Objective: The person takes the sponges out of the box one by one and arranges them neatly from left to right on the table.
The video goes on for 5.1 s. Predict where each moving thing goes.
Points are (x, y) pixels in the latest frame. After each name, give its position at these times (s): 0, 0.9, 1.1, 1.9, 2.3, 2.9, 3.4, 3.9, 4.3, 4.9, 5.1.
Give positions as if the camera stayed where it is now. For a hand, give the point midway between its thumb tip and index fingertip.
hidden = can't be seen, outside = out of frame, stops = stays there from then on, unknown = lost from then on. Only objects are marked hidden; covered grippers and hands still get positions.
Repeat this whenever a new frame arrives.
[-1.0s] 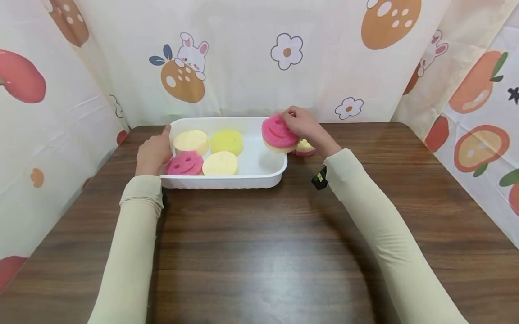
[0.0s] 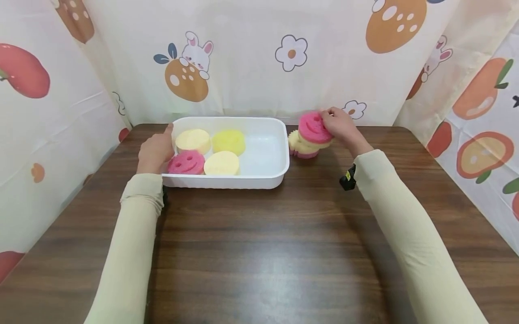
pink and cream smiley sponge: (315, 130) (327, 131) (332, 133) (343, 138) (345, 139) (345, 142) (343, 142) (341, 143) stops
right hand: (323, 114) (337, 115) (343, 117) (352, 122) (355, 124) (356, 126) (356, 127) (355, 127) (356, 128) (352, 130) (352, 130)

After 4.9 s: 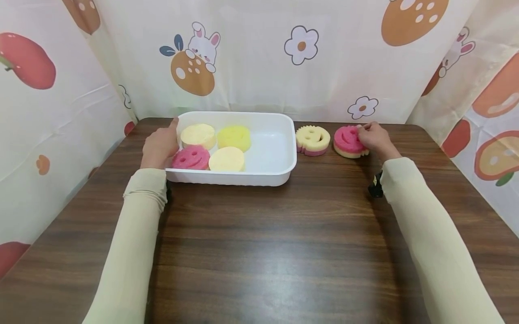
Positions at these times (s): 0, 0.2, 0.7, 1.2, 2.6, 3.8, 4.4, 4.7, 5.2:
right hand: (364, 127) (363, 127) (364, 126) (369, 122) (365, 101) (332, 95) (315, 94) (312, 96) (306, 97)

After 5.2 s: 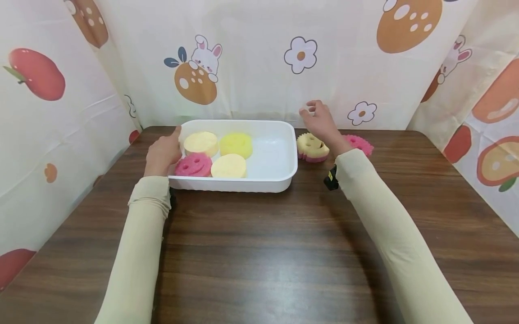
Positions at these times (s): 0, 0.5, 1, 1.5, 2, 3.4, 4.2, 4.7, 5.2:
right hand: (306, 104) (295, 106) (287, 106) (280, 106) (277, 107) (264, 112) (259, 117) (258, 118) (256, 121)

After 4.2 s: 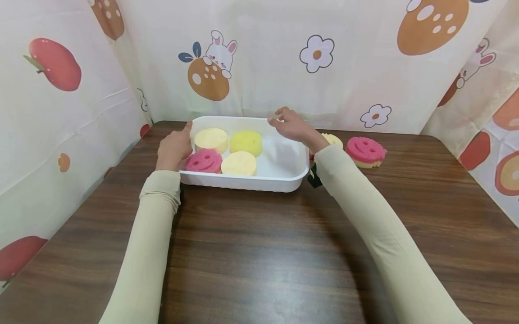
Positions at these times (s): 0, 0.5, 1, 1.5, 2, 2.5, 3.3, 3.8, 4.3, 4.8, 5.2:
right hand: (272, 115) (271, 116) (269, 120) (265, 125) (263, 130) (262, 134) (259, 135) (260, 136) (256, 133) (255, 138) (254, 138)

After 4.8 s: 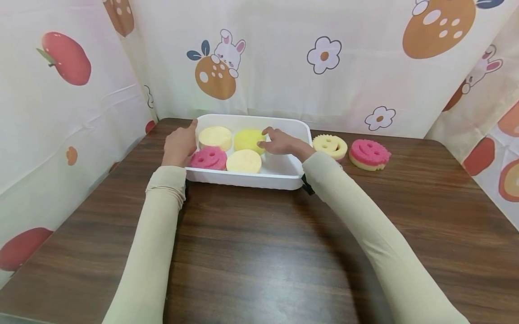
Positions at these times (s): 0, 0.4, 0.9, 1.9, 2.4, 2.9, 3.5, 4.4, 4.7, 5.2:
right hand: (260, 137) (260, 137) (258, 136) (261, 135) (264, 134) (266, 128) (259, 123) (251, 129) stops

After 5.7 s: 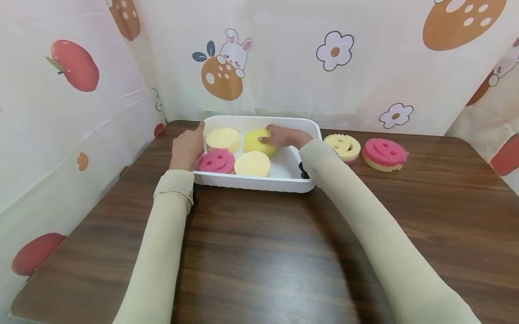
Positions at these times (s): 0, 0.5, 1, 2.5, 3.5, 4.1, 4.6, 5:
bright yellow round sponge: (259, 142) (260, 141) (260, 140) (263, 134) (267, 126) (266, 114) (276, 113) (285, 109)
right hand: (263, 133) (263, 133) (263, 130) (269, 118) (274, 112) (277, 99) (286, 97) (297, 92)

